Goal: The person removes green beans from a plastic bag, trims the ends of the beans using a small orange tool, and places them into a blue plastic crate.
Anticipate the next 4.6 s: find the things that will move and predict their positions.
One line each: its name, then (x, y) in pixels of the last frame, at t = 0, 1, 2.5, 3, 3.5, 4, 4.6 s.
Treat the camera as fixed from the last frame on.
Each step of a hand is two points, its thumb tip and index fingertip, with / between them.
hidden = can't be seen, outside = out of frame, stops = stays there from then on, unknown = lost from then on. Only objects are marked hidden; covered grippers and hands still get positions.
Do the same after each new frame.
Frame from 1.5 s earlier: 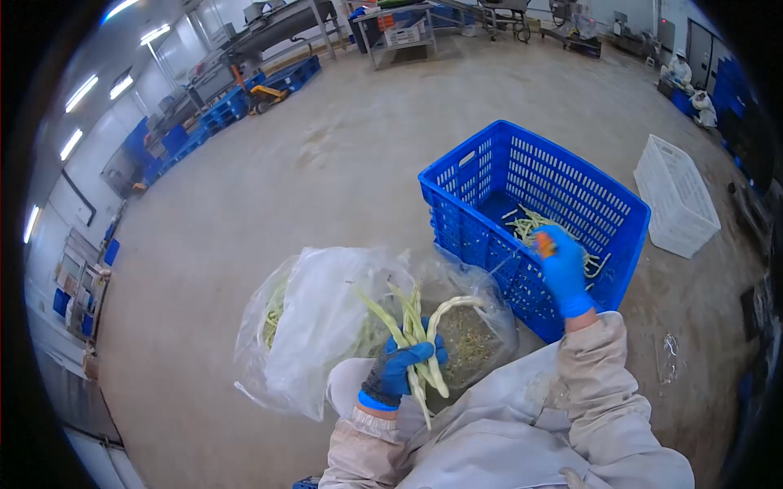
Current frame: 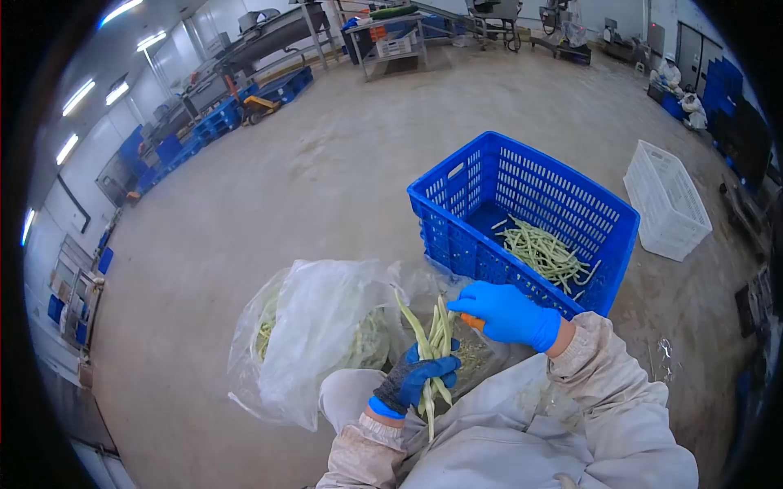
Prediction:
small orange-handled knife: (469, 320) (470, 315) (500, 302) (462, 329) (454, 333) (466, 329) (472, 344)
left hand: (450, 362)/(453, 347) (442, 355)/(437, 344) (448, 368)/(454, 356) (453, 365)/(442, 350) (451, 371)/(444, 355) (451, 372)/(445, 352) (445, 377)/(437, 356)
right hand: (472, 317)/(453, 306) (471, 315)/(451, 293) (483, 313)/(477, 307) (462, 329)/(450, 318) (461, 337)/(449, 330) (468, 328)/(451, 320) (468, 349)/(459, 344)

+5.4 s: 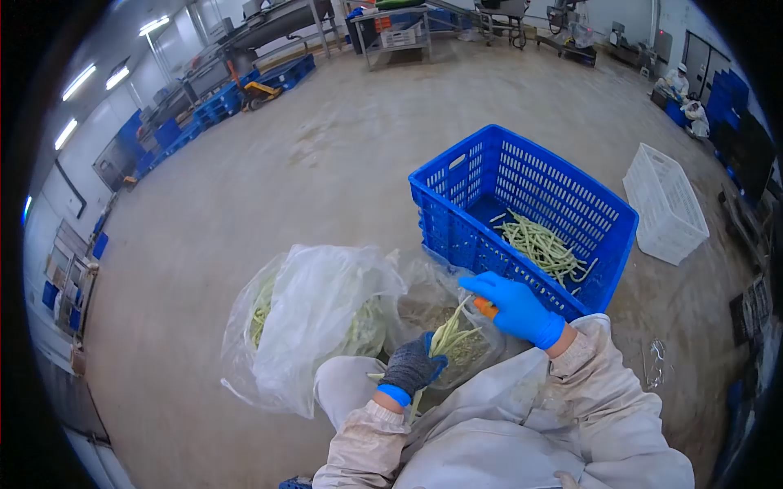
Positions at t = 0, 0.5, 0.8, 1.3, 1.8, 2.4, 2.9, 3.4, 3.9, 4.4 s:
small orange-handled knife: (483, 306) (503, 290) (463, 323) (476, 310) (489, 309) (491, 332) (479, 326) (469, 327) (495, 328) (452, 337)
bunch of green beans: (442, 342) (440, 340) (441, 342) (442, 336) (444, 337) (446, 345) (454, 354) (422, 333) (396, 327) (405, 326)
left hand: (446, 359)/(435, 336) (443, 356)/(433, 335) (443, 354)/(434, 330) (437, 351)/(430, 326) (440, 347)/(444, 312) (445, 357)/(456, 321) (453, 367)/(467, 336) (436, 329)/(437, 310) (384, 306)/(389, 295) (400, 307)/(404, 294)
right hand: (484, 304)/(467, 284) (501, 278)/(497, 270) (462, 320)/(450, 307) (470, 316)/(467, 309) (488, 304)/(474, 293) (493, 337)/(475, 335) (480, 328)/(467, 326) (458, 328)/(451, 330) (489, 329)/(483, 320) (455, 340)/(442, 328)

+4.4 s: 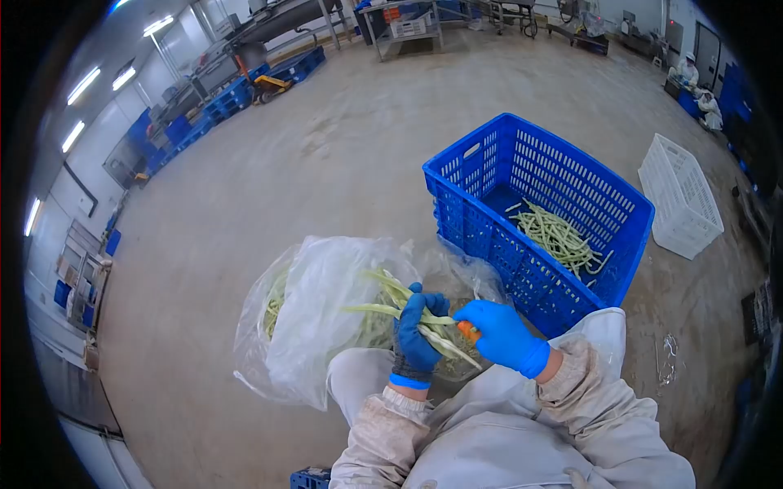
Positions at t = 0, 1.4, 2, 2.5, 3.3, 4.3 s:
small orange-handled knife: (466, 330) (484, 313) (497, 318) (484, 323) (544, 264) (497, 333)
bunch of green beans: (418, 318) (448, 317) (463, 309) (442, 324) stops
left hand: (414, 299)/(419, 286) (464, 323)/(456, 303) (481, 318)/(467, 296) (446, 311)/(453, 296) (436, 300)/(444, 287) (455, 308)/(448, 296)
right hand: (469, 333)/(456, 321) (476, 309)/(472, 305) (489, 312)/(484, 313) (480, 326)/(469, 298) (540, 264)/(538, 243) (491, 331)/(485, 320)

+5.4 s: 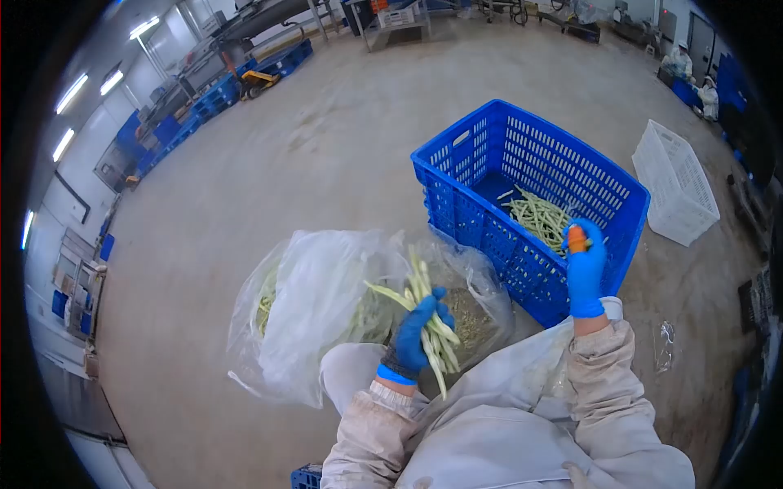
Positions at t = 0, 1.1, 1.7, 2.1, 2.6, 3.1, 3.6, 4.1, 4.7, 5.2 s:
small orange-handled knife: (576, 240) (480, 337) (494, 380) (525, 309) (482, 324) (482, 320) (507, 302) (498, 331) (494, 322) (479, 302)
bunch of green beans: (427, 322) (411, 316) (446, 321) (477, 324) (434, 309) (445, 312) (437, 319) (431, 316) (424, 311) (433, 321)
left hand: (426, 303)/(441, 292) (386, 295)/(400, 278) (438, 301)/(458, 293) (486, 326)/(494, 318) (433, 292)/(441, 278) (455, 312)/(461, 292) (447, 308)/(453, 289) unknown
right hand: (566, 240)/(565, 229) (482, 337)/(472, 323) (491, 375)/(481, 369) (525, 308)/(522, 299) (475, 321)/(469, 307) (473, 320)/(468, 317) (502, 298)/(497, 295) (495, 331)/(487, 322) (487, 320)/(482, 323) (486, 339)/(477, 337)

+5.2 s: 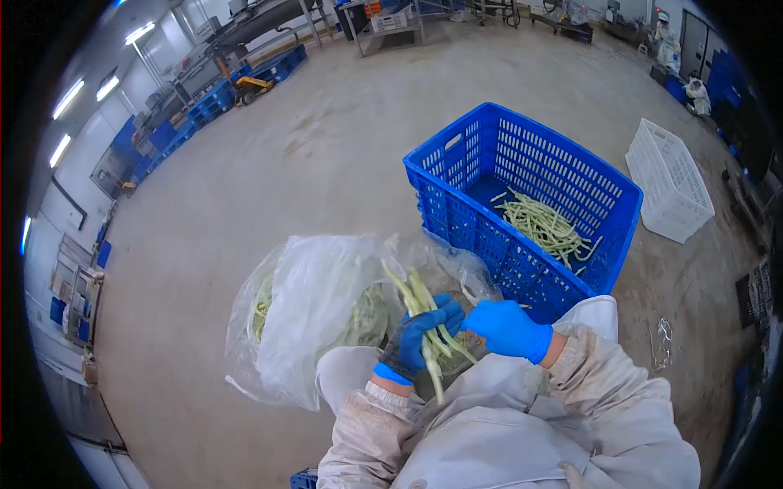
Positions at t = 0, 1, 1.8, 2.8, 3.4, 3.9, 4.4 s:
small orange-handled knife: (471, 303) (551, 243) (472, 326) (476, 326) (457, 336) (478, 308) (474, 340)
bunch of green beans: (426, 323) (409, 319) (417, 317) (415, 313) (412, 313) (431, 321) (406, 311)
left hand: (438, 316)/(445, 298) (415, 301)/(419, 280) (407, 299)/(422, 283) (426, 307)/(430, 295) (419, 306)/(413, 301) (441, 322)/(443, 318) (402, 299)/(410, 294)
right hand: (479, 339)/(469, 337) (545, 240)/(544, 217) (461, 322)/(455, 321) (467, 325)/(459, 317) (464, 338)/(457, 327) (479, 309)/(471, 301) (469, 339)/(462, 328)

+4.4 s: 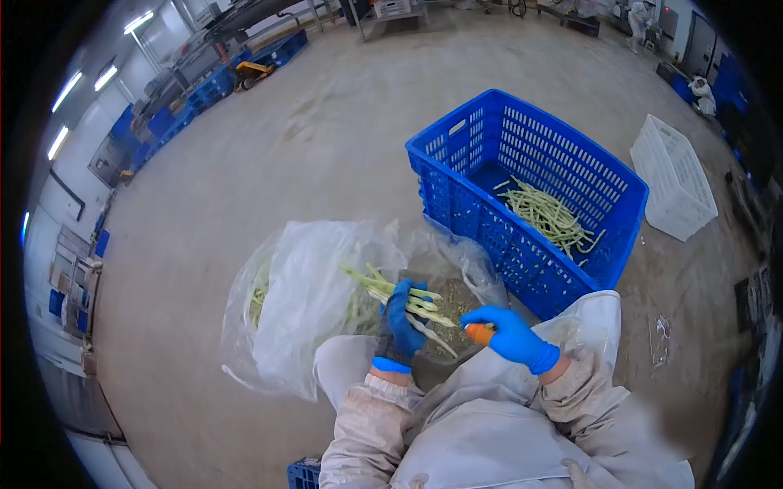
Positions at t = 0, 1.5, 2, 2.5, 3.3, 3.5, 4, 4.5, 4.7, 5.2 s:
small orange-handled knife: (477, 333) (530, 290) (471, 336) (482, 330) (566, 242) (519, 294) (526, 267) (530, 274) (542, 276) (491, 302)
bunch of green beans: (407, 301) (409, 307) (399, 296) (453, 296) (447, 323) (402, 313) (543, 199) stops
short green bean piece: hidden hidden hidden hidden hidden hidden (512, 292) (508, 298) (493, 291) (475, 300)
left hand: (404, 288)/(412, 282) (405, 292)/(410, 273) (389, 281)/(386, 269) (428, 284)/(437, 262) (450, 323)/(453, 287) (419, 296)/(421, 271) (511, 212)/(509, 203) (504, 304)/(506, 301) (488, 302)/(493, 296) (472, 315)/(470, 297)
right hand: (472, 331)/(465, 319) (529, 281)/(527, 268) (465, 336)/(458, 325) (473, 320)/(468, 310) (559, 238)/(558, 232) (521, 290)/(517, 275) (519, 262)/(503, 264) (522, 264)/(500, 258) (535, 269)/(521, 250) (503, 304)/(484, 291)

